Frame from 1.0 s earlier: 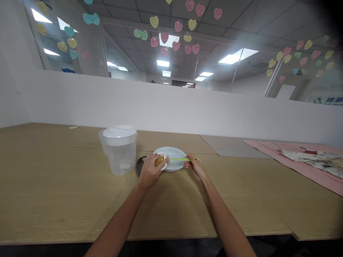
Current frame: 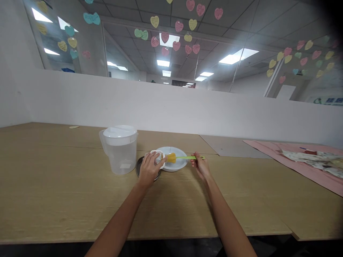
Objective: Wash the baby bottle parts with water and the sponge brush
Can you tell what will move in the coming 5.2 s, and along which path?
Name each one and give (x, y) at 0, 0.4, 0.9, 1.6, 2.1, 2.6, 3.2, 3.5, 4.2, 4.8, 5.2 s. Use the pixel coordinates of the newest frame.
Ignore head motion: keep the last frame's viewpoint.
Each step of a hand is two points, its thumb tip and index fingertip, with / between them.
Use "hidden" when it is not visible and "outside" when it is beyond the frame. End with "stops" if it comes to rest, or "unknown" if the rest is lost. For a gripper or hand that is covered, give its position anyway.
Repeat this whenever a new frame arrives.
clear baby bottle with white handles: (155, 160) (152, 157) (155, 159) (175, 177) stops
yellow sponge brush with green handle: (183, 158) (191, 152) (196, 154) (191, 159) (184, 153) (184, 159) stops
thin wire straw brush: (170, 151) (170, 151) (170, 151) (170, 151) (170, 151) (162, 153) (169, 136) (177, 135) (167, 130) (162, 135) (158, 142)
bottle straw with white weighted ball: (143, 169) (143, 169) (143, 169) (143, 169) hidden hidden hidden (145, 161) (162, 162) (159, 160) (157, 160)
left hand: (157, 163)/(166, 159) (153, 162)/(162, 155) (158, 161)/(160, 153) (178, 179)/(175, 169) (152, 162)/(153, 163) (150, 165)/(151, 167) (145, 169)/(145, 169) (144, 162)/(144, 160) (162, 163)/(165, 162) (159, 160)/(163, 161) (158, 159)/(162, 161)
right hand: (195, 152)/(191, 156) (204, 151)/(200, 153) (206, 153)/(203, 157) (195, 167)/(193, 164) (186, 149)/(184, 148) (174, 160)/(170, 161) (177, 145)/(172, 144) (180, 144)/(174, 140) (172, 143)/(171, 139) (163, 147)/(165, 145) (161, 154)/(161, 154)

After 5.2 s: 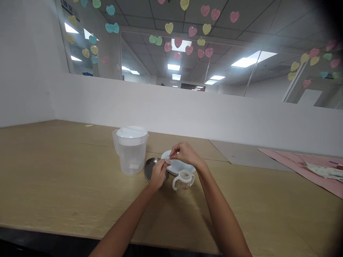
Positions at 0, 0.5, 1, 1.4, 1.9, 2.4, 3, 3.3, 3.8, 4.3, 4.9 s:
thin wire straw brush: (176, 147) (168, 158) hidden hidden hidden (177, 150) (184, 155) hidden hidden hidden hidden
bottle straw with white weighted ball: (167, 163) (169, 166) (170, 166) (168, 166) (169, 165) (171, 164) (171, 165) (173, 162) (177, 161) (177, 167) (186, 173)
white collar ring with nipple: (162, 176) (162, 176) (162, 176) (162, 176) (162, 176) (162, 176) (162, 176) (162, 176) (162, 176) (163, 176) (159, 169)
left hand: (167, 162)/(171, 164) (169, 164)/(173, 168) (170, 165)/(173, 169) (168, 163)/(171, 168) (168, 163)/(172, 166) (171, 163)/(174, 167) (170, 165)/(174, 166) (170, 164)/(171, 164) (162, 165)/(163, 162) (159, 173)/(164, 168) (157, 164)/(156, 161)
right hand: (171, 157)/(171, 158) (169, 163)/(167, 164) (162, 151)/(165, 159) (164, 159)/(169, 165) (164, 149)/(167, 155) (178, 138)/(178, 146) (190, 151)/(189, 152) (181, 159)/(179, 156) (175, 157)/(174, 160) (181, 169)/(179, 169) (179, 160)/(178, 161)

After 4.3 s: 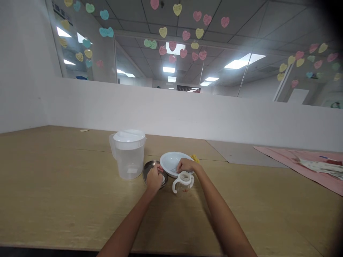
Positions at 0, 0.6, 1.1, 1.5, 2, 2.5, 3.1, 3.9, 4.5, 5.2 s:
bottle straw with white weighted ball: (176, 169) (185, 175) (182, 180) (182, 186) stops
white collar ring with nipple: (162, 178) (158, 172) (157, 167) (158, 167) (162, 161) (161, 162) (159, 161) (159, 163) (162, 164) (163, 166)
left hand: (158, 176)/(162, 170) (156, 167)/(154, 164) (155, 165)/(155, 163) unknown
right hand: (180, 171)/(179, 171) (178, 162)/(177, 163) (182, 174)/(173, 163) (161, 164)/(160, 164) (165, 159)/(164, 158) (161, 159)/(158, 159) (162, 154)/(161, 154) (159, 160)/(159, 160) (162, 163)/(164, 162) (163, 163)/(164, 165)

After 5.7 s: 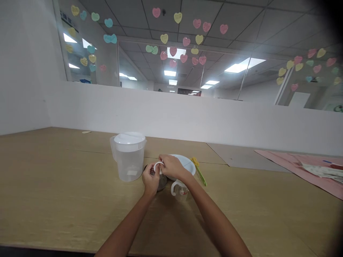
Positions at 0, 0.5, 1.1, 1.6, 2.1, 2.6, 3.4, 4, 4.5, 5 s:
white collar ring with nipple: (159, 167) (157, 166) (157, 163) (157, 163) (158, 162) (160, 165) (160, 169) (180, 171) (183, 177) (183, 179)
left hand: (159, 165)/(160, 166) (156, 163)/(157, 164) (156, 162)/(155, 161) (157, 161)/(156, 162) (159, 162)/(162, 160) (159, 163)/(162, 163) (156, 162)/(165, 173) (176, 177)/(173, 170) (184, 191)/(178, 170) (183, 190)/(180, 172)
right hand: (161, 164)/(160, 164) (161, 164)/(158, 165) (160, 163)/(157, 162) (159, 163)/(157, 162) (160, 158)/(164, 166) (160, 154)/(165, 163) (158, 159)/(165, 168) (182, 169)/(180, 165) (188, 173)/(181, 173) (189, 170)/(181, 175)

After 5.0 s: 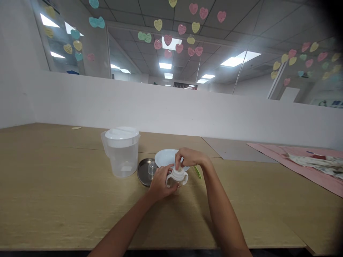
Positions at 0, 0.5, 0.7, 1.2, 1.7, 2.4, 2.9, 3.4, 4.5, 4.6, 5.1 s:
clear plastic bottle cap: (152, 171) (152, 171) (152, 171) (152, 171) (161, 170) (175, 169) stops
right hand: (184, 164)/(176, 169) (177, 168)/(180, 166) (179, 172)/(176, 162) (173, 171)/(179, 169) (174, 175)/(179, 164) (181, 175)/(186, 162) unknown

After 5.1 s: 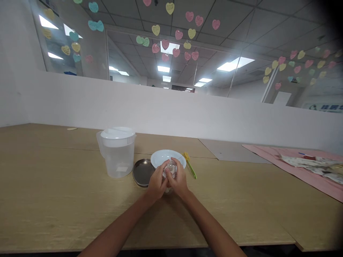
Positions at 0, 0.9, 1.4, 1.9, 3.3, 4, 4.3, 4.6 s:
left hand: (168, 173)/(169, 162) (172, 179)/(165, 160) (172, 178)/(167, 165) (173, 178)/(161, 157) (176, 183)/(171, 167) (175, 183)/(170, 165) stops
right hand: (168, 170)/(171, 159) (167, 170)/(171, 160) (168, 172)/(171, 159) (182, 164)/(185, 151) (179, 165)/(175, 167) (168, 177)/(169, 168) (182, 161)/(182, 153) (178, 167)/(174, 161)

